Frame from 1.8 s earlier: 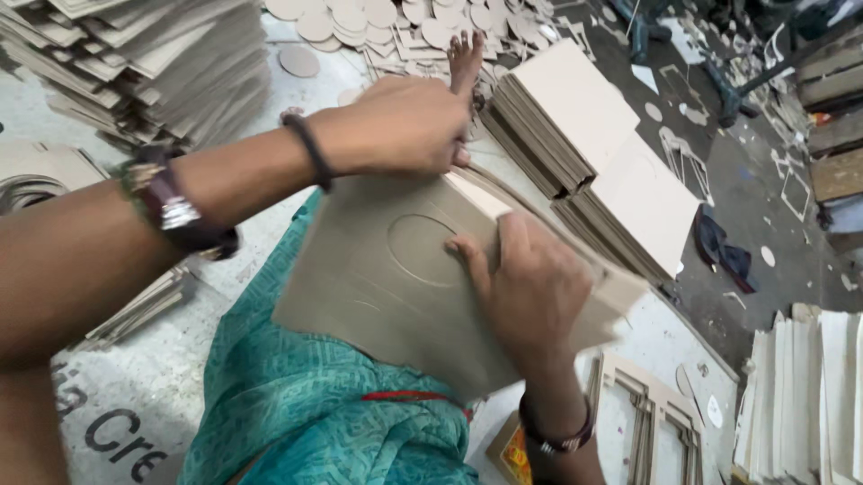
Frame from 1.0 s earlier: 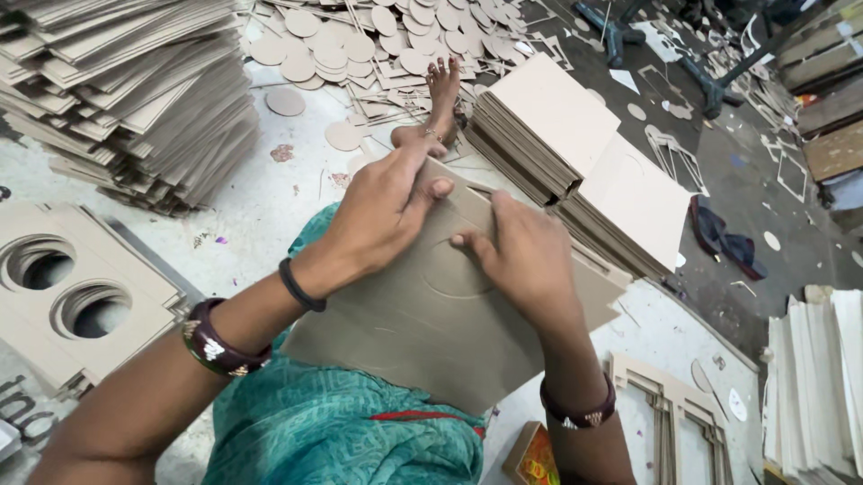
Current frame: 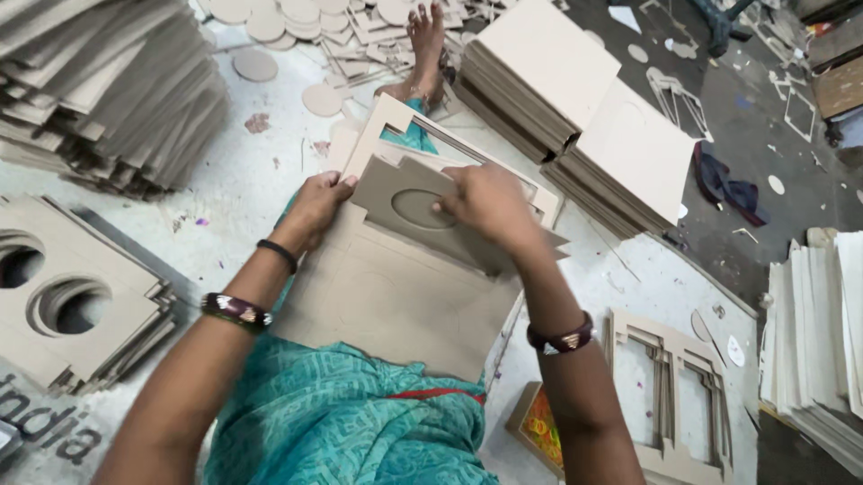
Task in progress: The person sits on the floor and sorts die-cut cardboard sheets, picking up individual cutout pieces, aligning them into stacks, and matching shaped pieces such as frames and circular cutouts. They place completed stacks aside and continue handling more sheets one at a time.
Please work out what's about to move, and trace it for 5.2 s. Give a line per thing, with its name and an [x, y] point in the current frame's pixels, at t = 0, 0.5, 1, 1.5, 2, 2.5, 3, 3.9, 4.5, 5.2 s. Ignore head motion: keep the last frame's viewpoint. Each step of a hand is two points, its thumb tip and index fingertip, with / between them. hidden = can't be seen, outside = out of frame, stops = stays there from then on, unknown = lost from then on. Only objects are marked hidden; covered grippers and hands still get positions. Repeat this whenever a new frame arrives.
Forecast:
bunch of large die-cut cardboard sheets: [405, 263] [408, 262] [386, 248] stops
bunch of two-hole cardboard panels: [456, 222] [471, 242] [434, 280] [429, 319] [406, 300] [394, 286] [399, 288] [445, 297] [424, 296] [424, 299]
bunch of cardboard discs: hidden hidden hidden hidden hidden [400, 270] [402, 273] [447, 287] [429, 288] [448, 309]
left hand: [358, 175]/[357, 191] [339, 199]/[340, 208] [403, 248]/[409, 224] [392, 320]/[405, 303] [387, 291]/[387, 273] [378, 275]/[376, 255] [378, 268]/[371, 253] [438, 285]/[378, 211] [408, 265]/[356, 210] [437, 255]/[423, 198]
right hand: [435, 204]/[443, 195] [517, 282]/[516, 265] [471, 286]/[475, 270] [446, 328]/[464, 321] [433, 312]/[444, 293] [420, 269]/[444, 248] [439, 281]/[444, 258] [482, 253]/[464, 249] [483, 264]/[466, 258] [462, 276]/[449, 264]

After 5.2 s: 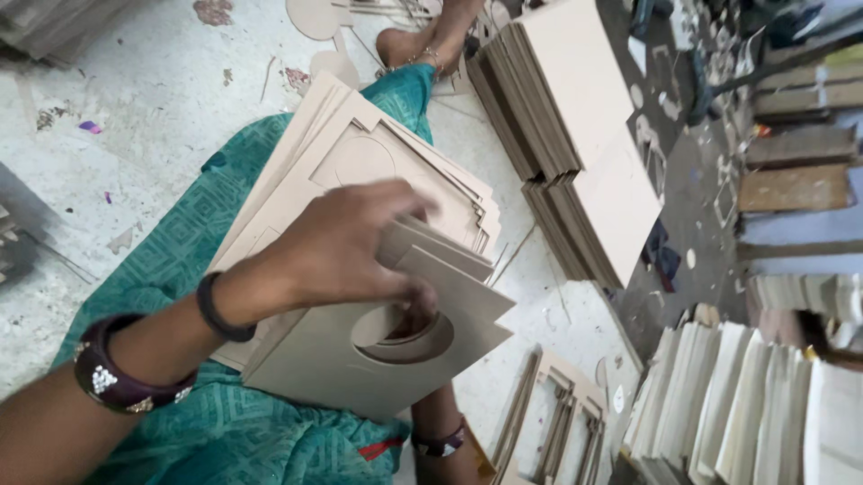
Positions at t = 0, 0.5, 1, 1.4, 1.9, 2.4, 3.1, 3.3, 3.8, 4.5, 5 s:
bunch of two-hole cardboard panels: [384, 330] [344, 297] [356, 281] [393, 314] [438, 307] [424, 299] [399, 279] [387, 261] [369, 281] [368, 298] [388, 271]
bunch of cardboard discs: [402, 337] [471, 317] hidden hidden hidden hidden hidden hidden hidden hidden hidden
left hand: [426, 300]/[427, 218] [357, 230]/[374, 182] [344, 252]/[348, 247] [380, 304]/[386, 303] [367, 298]/[374, 275] [347, 322]/[345, 295] [341, 302]/[337, 271] [345, 300]/[346, 276] [333, 312]/[334, 293] [325, 334]/[326, 306] [328, 267]/[330, 210]
right hand: [429, 304]/[417, 283] [484, 323]/[483, 306] [662, 247]/[651, 231] [402, 375]/[408, 349] [418, 319]/[427, 303] [398, 344]/[413, 322] [386, 320]/[401, 307] [389, 316]/[402, 295] [384, 332]/[386, 304] [372, 355]/[382, 326] [397, 299]/[436, 279]

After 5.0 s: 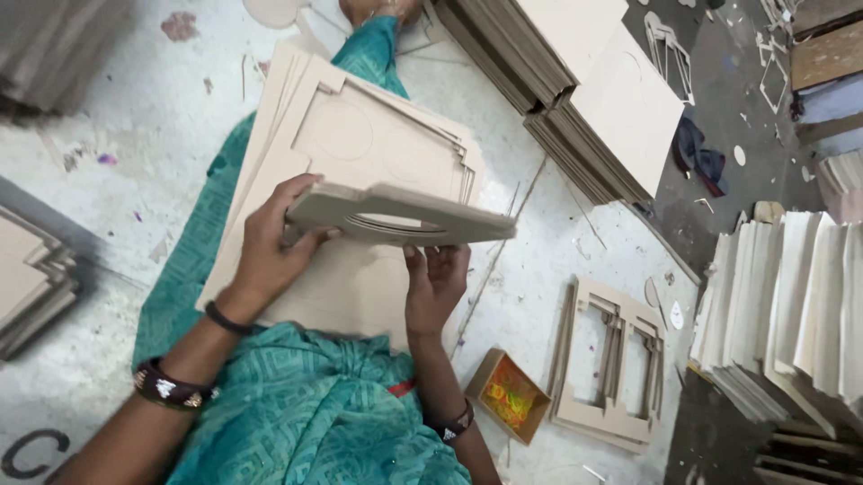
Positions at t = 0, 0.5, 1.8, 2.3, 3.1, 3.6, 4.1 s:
bunch of two-hole cardboard panels: [391, 222] [385, 212] [376, 241] [342, 245] [350, 256] [353, 267] [264, 266]
left hand: [334, 230]/[318, 175] [333, 219]/[310, 189] [324, 269]/[308, 237] [304, 271]/[299, 256] [321, 324]/[333, 308] [315, 319]/[323, 313] [210, 314]/[255, 306]
right hand: [409, 248]/[442, 222] [407, 247]/[442, 224] [378, 318]/[385, 279] [367, 295]/[375, 272] [403, 298]/[400, 273] [337, 307]/[330, 243] [410, 284]/[410, 275]

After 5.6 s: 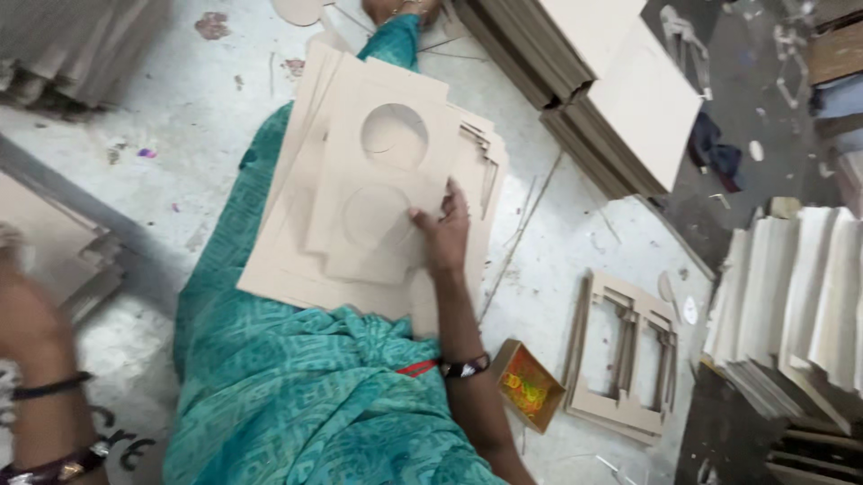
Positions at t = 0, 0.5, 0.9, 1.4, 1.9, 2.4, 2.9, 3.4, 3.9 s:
thin two-hole cardboard panel: [384, 175] [383, 230] [374, 226] [462, 225] [465, 224] [1, 189] outside [35, 268] [35, 268]
cardboard disc: [376, 216] [376, 277] [366, 313] [274, 258] hidden hidden hidden hidden hidden
left hand: [30, 244]/[6, 233] [349, 250]/[328, 203] [380, 332]/[374, 257] [314, 276]/[258, 200] unknown
right hand: [410, 211]/[439, 177] [422, 260]/[415, 250] [412, 266]/[401, 262] [478, 265]/[477, 256] [478, 275]/[480, 262] [451, 240]/[444, 214] [462, 255]/[456, 243] [489, 263]/[489, 254] [468, 262]/[485, 246]

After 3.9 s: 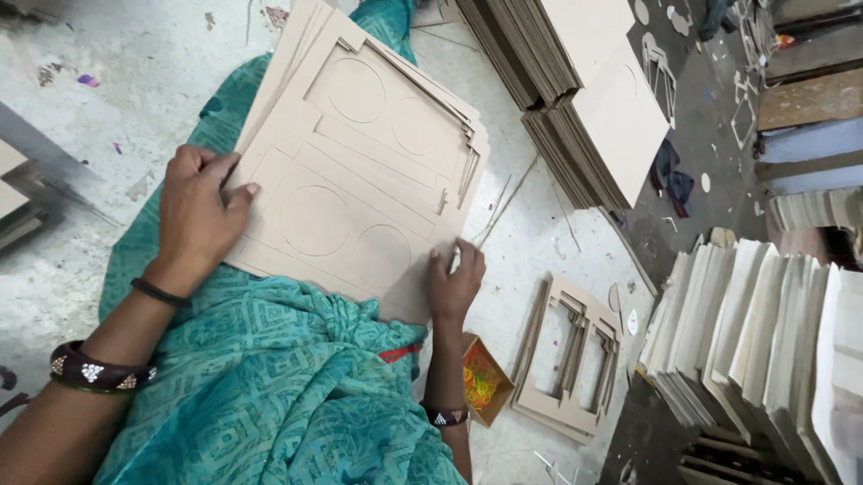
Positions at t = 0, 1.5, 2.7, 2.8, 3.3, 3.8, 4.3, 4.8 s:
bunch of large die-cut cardboard sheets: [353, 172] [374, 173] [458, 209] [454, 209] [461, 251] [432, 224] [431, 221] [410, 208]
left hand: [255, 190]/[237, 158] [267, 145]/[249, 80] [291, 162]/[279, 96] [286, 167]/[275, 98] [283, 235]/[295, 190] [288, 197]/[308, 146] [274, 189]/[294, 146] [244, 170]/[260, 127]
right hand: [437, 252]/[456, 239] [405, 184]/[417, 160] [443, 226]/[450, 200] [430, 222]/[438, 201] [426, 251]/[418, 242] [377, 239]/[378, 199] [373, 237]/[378, 175] [349, 220]/[355, 173]

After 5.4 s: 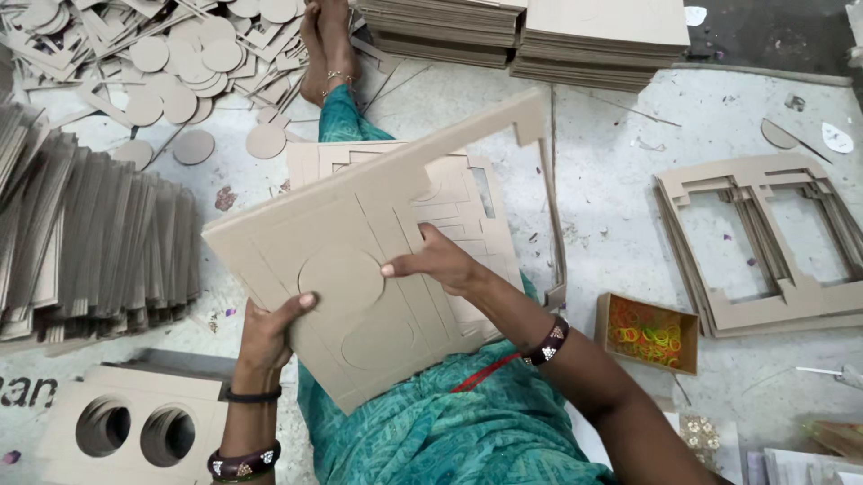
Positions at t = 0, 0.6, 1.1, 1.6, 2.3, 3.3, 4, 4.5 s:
bunch of large die-cut cardboard sheets: [405, 256] [415, 251] [414, 219] [426, 216] [433, 218] [420, 232] [419, 236] [421, 251]
cardboard disc: hidden outside outside outside outside [177, 433] [167, 442] hidden
cardboard disc: hidden hidden outside outside outside [170, 435] [162, 444] hidden
cardboard disc: hidden [166, 455] [166, 455] [166, 455] [166, 455] [175, 437] [165, 444] hidden
left hand: [307, 308]/[298, 274] [318, 274]/[329, 262] [198, 374]/[167, 375] outside/[103, 475] outside [221, 439]/[165, 413] [207, 448]/[153, 428] unknown
right hand: [393, 280]/[375, 246] [401, 247]/[391, 232] [433, 243]/[425, 230] [446, 241]/[437, 233] [453, 244]/[448, 236] [440, 256]/[434, 244] [434, 260]/[425, 244] [431, 266]/[423, 253]

